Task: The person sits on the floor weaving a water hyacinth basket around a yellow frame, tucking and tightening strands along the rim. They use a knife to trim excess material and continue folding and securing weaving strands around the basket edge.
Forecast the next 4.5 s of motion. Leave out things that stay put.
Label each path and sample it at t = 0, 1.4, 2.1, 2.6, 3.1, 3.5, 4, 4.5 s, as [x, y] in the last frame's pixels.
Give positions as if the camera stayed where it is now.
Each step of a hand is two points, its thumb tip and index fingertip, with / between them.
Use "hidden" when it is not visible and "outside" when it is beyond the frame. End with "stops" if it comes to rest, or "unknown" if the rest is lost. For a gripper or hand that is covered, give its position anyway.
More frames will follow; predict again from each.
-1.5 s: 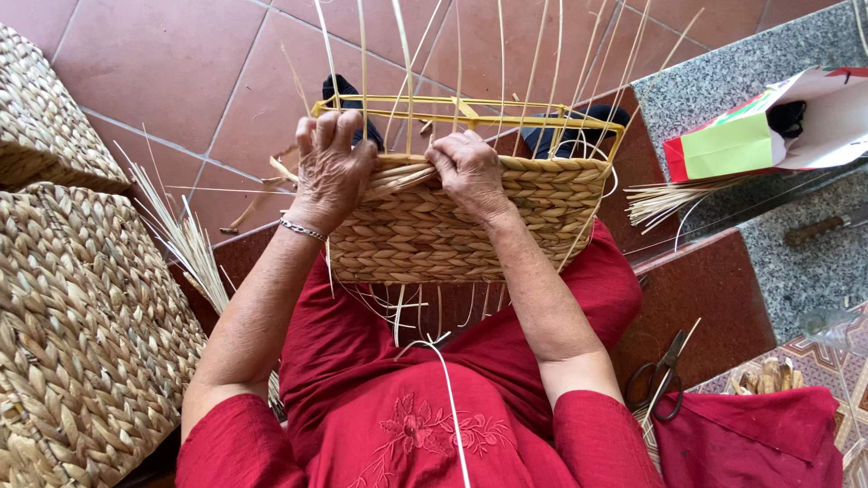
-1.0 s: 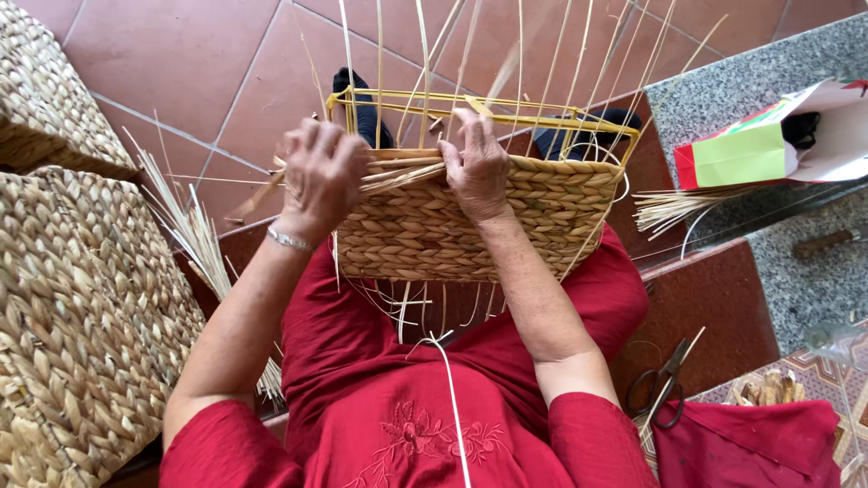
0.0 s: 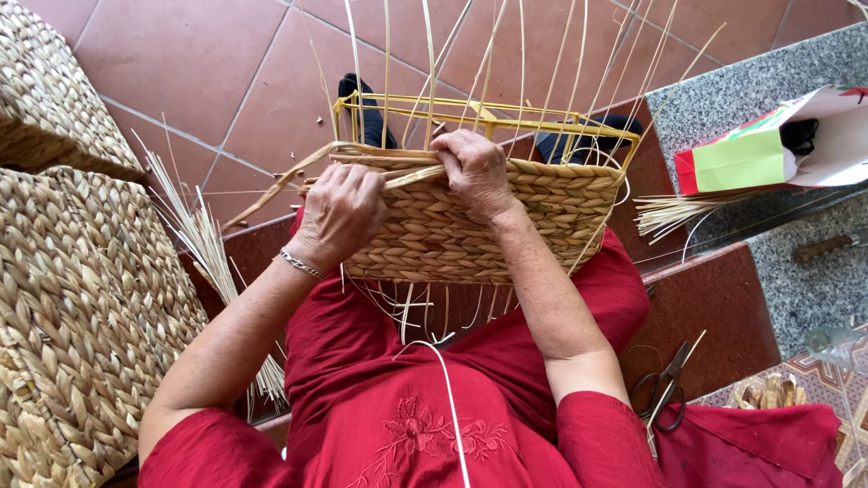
left hand: [374, 191]/[372, 186] [415, 159]/[428, 166] [359, 168]/[353, 156] [379, 197]/[357, 167] [354, 130]/[362, 127] [410, 130]/[400, 135] [385, 170]/[398, 167] [354, 153]/[348, 149]
right hand: [437, 148]/[434, 143] [440, 144]/[435, 140] [426, 140]/[435, 150] [422, 135]/[420, 131] [411, 156]/[406, 150] [416, 148]/[410, 139] [408, 141]/[409, 140] [396, 142]/[401, 146]

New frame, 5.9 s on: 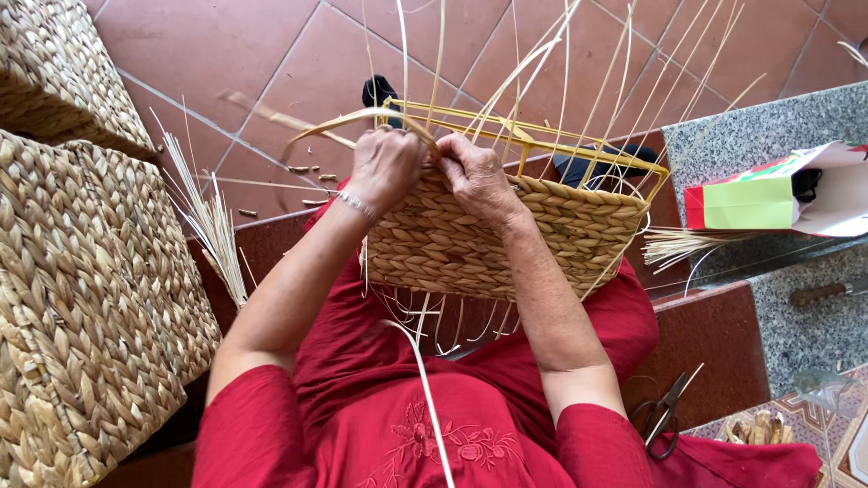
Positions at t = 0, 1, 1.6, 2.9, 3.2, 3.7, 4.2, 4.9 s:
left hand: [416, 148]/[410, 147] [376, 138]/[365, 108] [365, 160]/[353, 160] [391, 134]/[385, 130] [386, 165]/[389, 164] [386, 159]/[364, 155] [382, 144]/[374, 153] [384, 146]/[375, 157]
right hand: [440, 157]/[434, 154] [413, 158]/[418, 152] [422, 135]/[440, 128] [412, 156]/[404, 140] [402, 147]/[400, 143] [395, 145]/[401, 149] [647, 233]/[648, 227] [756, 412]/[761, 414]

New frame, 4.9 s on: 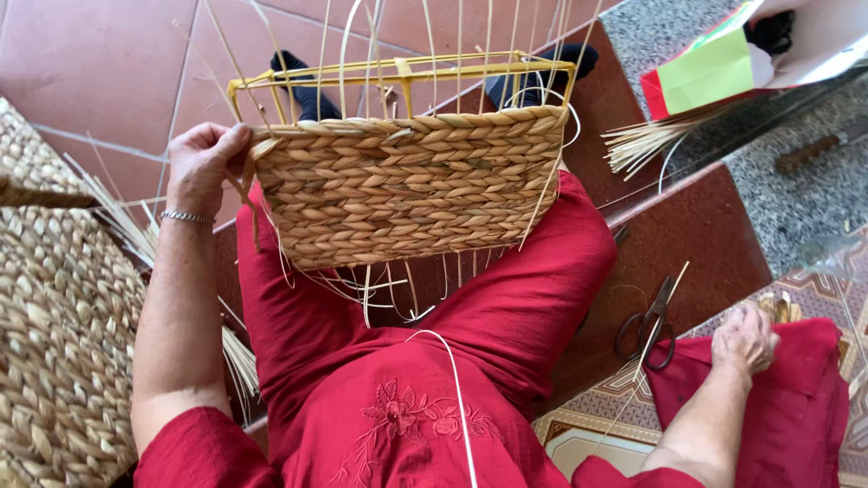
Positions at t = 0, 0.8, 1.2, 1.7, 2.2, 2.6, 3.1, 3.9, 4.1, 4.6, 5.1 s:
woven water hyacinth basket on yellow frame: [407, 180] [409, 176] [408, 178] [358, 192] [348, 182] [325, 179] [336, 178] [330, 179] [338, 175] [326, 175] [340, 174]
long dried water hyacinth strand: hidden hidden [673, 187] [311, 240] [51, 266] [78, 176] [84, 149] [88, 150] [87, 151] [31, 70] [100, 18]
left hand: [241, 128]/[239, 143] [242, 126]/[239, 139] [235, 120]/[216, 117] [227, 179]/[248, 178] outside [210, 138]/[197, 136] [240, 133]/[225, 133] [206, 170]/[203, 169] [222, 173]/[212, 172] [123, 129]/[122, 132] [208, 108]/[201, 112]
right hand: [735, 302]/[742, 302] [718, 312]/[742, 312] [600, 206]/[605, 198] [256, 168]/[245, 143] [232, 130]/[228, 117] [236, 134]/[232, 131] [244, 137]/[239, 132] [216, 113]/[200, 110] [217, 116]/[200, 115] [206, 122]/[203, 116] [221, 113]/[204, 92]

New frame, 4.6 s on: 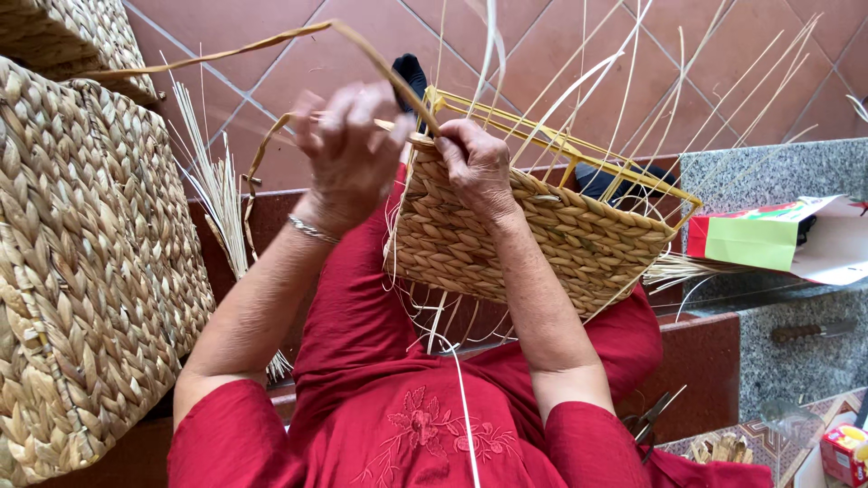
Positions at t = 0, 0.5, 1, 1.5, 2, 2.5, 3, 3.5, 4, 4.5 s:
long dried water hyacinth strand: [325, 26] [399, 9] [390, 94] [373, 41] [505, 100] [380, 78] [319, 80] [488, 256] [485, 241] [485, 235]
left hand: [397, 121]/[397, 124] [428, 116]/[415, 115] [410, 128]/[390, 123] [447, 126]/[460, 116] [401, 106]/[403, 83] [361, 57]/[371, 65] [305, 61]/[362, 71] [425, 190]/[420, 171] [402, 155]/[408, 152] [412, 112]/[412, 110]
right hand: [439, 136]/[438, 129] [447, 131]/[453, 111] [444, 131]/[441, 113] [408, 139]/[441, 128] [434, 162]/[446, 137] [488, 174]/[487, 169] [488, 164]/[483, 159] [478, 164]/[479, 159] [475, 169]/[477, 168] [476, 164]/[477, 169]

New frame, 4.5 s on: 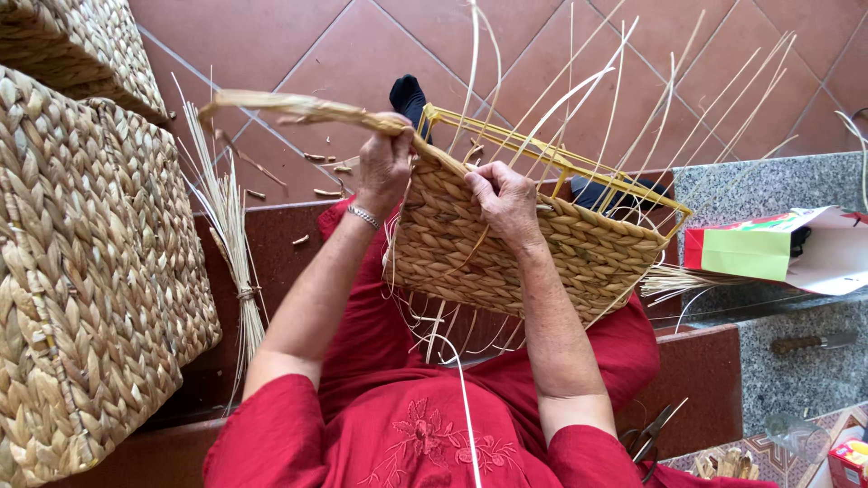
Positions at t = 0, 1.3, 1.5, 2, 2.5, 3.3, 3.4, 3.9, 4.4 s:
long dried water hyacinth strand: [480, 241] [473, 223] [473, 224] [470, 230] [461, 227] [457, 226] [458, 227] [465, 227] [473, 229]
left hand: [409, 125]/[409, 123] [436, 133]/[446, 127] [424, 125]/[443, 122] [423, 141]/[422, 122] [420, 129]/[427, 115] [425, 131]/[427, 140] [429, 132]/[426, 140] [432, 135]/[427, 140] [446, 143]/[426, 138]
right hand: [470, 174]/[471, 178] [453, 143]/[444, 110] [450, 146]/[441, 135] [427, 145]/[428, 143] [423, 165]/[416, 135] [501, 229]/[523, 231] [518, 250]/[547, 266] [691, 277]/[717, 301] [553, 220]/[584, 196]

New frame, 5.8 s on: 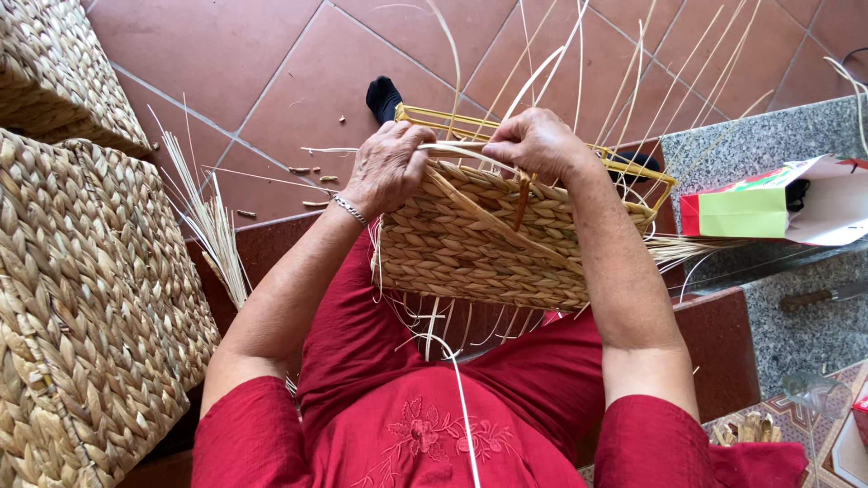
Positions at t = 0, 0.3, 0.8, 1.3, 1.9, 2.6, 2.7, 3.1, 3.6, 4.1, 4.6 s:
long dried water hyacinth strand: [521, 179] [489, 156] [523, 215] [553, 206] [559, 232] [485, 234] [490, 226] [500, 228] [499, 227] [490, 191] [572, 121]
left hand: [423, 148]/[429, 138] [413, 158]/[414, 148] [421, 135]/[413, 133] [423, 140]/[412, 117] [437, 145]/[446, 139] [455, 166]/[436, 158] [451, 145]/[452, 140] [437, 160]/[434, 153] [443, 142]/[443, 122] [454, 162]/[464, 151] [454, 185]/[466, 158]
right hand: [484, 154]/[487, 155] [446, 167]/[452, 144] [451, 164]/[469, 166] [563, 213]/[555, 219] [478, 213]/[485, 211] [514, 157]/[527, 170] [527, 151]/[530, 170] [459, 152]/[483, 154] [470, 168]/[484, 156] [482, 193]/[483, 183] [486, 141]/[499, 144]

